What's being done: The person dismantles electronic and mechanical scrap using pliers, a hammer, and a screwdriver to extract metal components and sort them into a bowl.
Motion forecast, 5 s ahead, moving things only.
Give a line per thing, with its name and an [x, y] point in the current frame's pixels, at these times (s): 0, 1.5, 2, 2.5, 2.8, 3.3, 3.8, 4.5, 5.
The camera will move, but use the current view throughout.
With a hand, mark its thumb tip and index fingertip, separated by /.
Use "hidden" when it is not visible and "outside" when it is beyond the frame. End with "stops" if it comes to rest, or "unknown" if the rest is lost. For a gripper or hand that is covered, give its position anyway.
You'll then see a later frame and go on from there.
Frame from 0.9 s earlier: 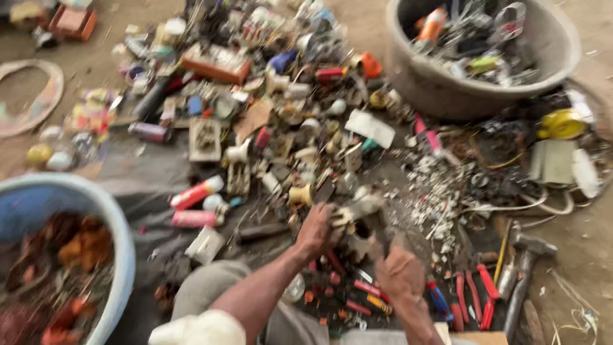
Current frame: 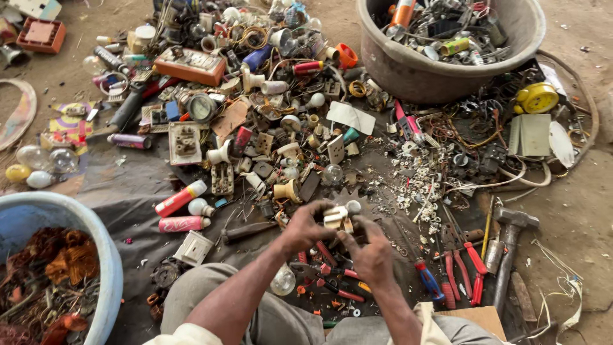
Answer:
small hammer with grey handle: hidden [364, 220] [364, 225] [366, 220] [394, 233] [379, 243] stops
cream electrical socket with metal contacts: [337, 218] [330, 213] [333, 217] [329, 217] [304, 192] [293, 200] [295, 203] [297, 208] [309, 225]
small off-white socket fragment: hidden hidden hidden hidden hidden hidden hidden [358, 158] [353, 194]
left hand: [339, 235]/[333, 207] [321, 225]/[324, 205] [327, 227]/[326, 211] [324, 228]/[323, 210] [304, 200]/[306, 188] [295, 190]/[295, 183] [297, 189]/[296, 190] [301, 195]/[298, 184] [316, 205]/[318, 195]
right hand: [344, 235]/[357, 220] [362, 243]/[377, 226] [364, 245]/[375, 227] [366, 239]/[370, 232] [386, 232]/[386, 236] [346, 222]/[353, 217] [388, 199]/[391, 194] [352, 163]/[360, 154] [361, 194]/[361, 190]

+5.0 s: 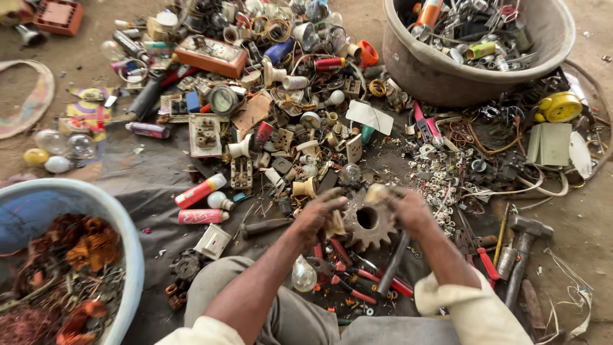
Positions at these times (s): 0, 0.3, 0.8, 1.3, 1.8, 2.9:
cream electrical socket with metal contacts: [334, 222] [313, 216] outside outside hidden hidden
small off-white socket fragment: [376, 194] [318, 201] hidden hidden hidden hidden
left hand: [343, 203]/[343, 193] [318, 209]/[318, 195] outside outside [146, 291]/[135, 273] [314, 208]/[305, 205]
right hand: [385, 194]/[384, 189] [388, 238]/[386, 231] [361, 247]/[360, 237] [360, 260]/[359, 250] [371, 251]/[373, 226] [355, 231]/[362, 211]

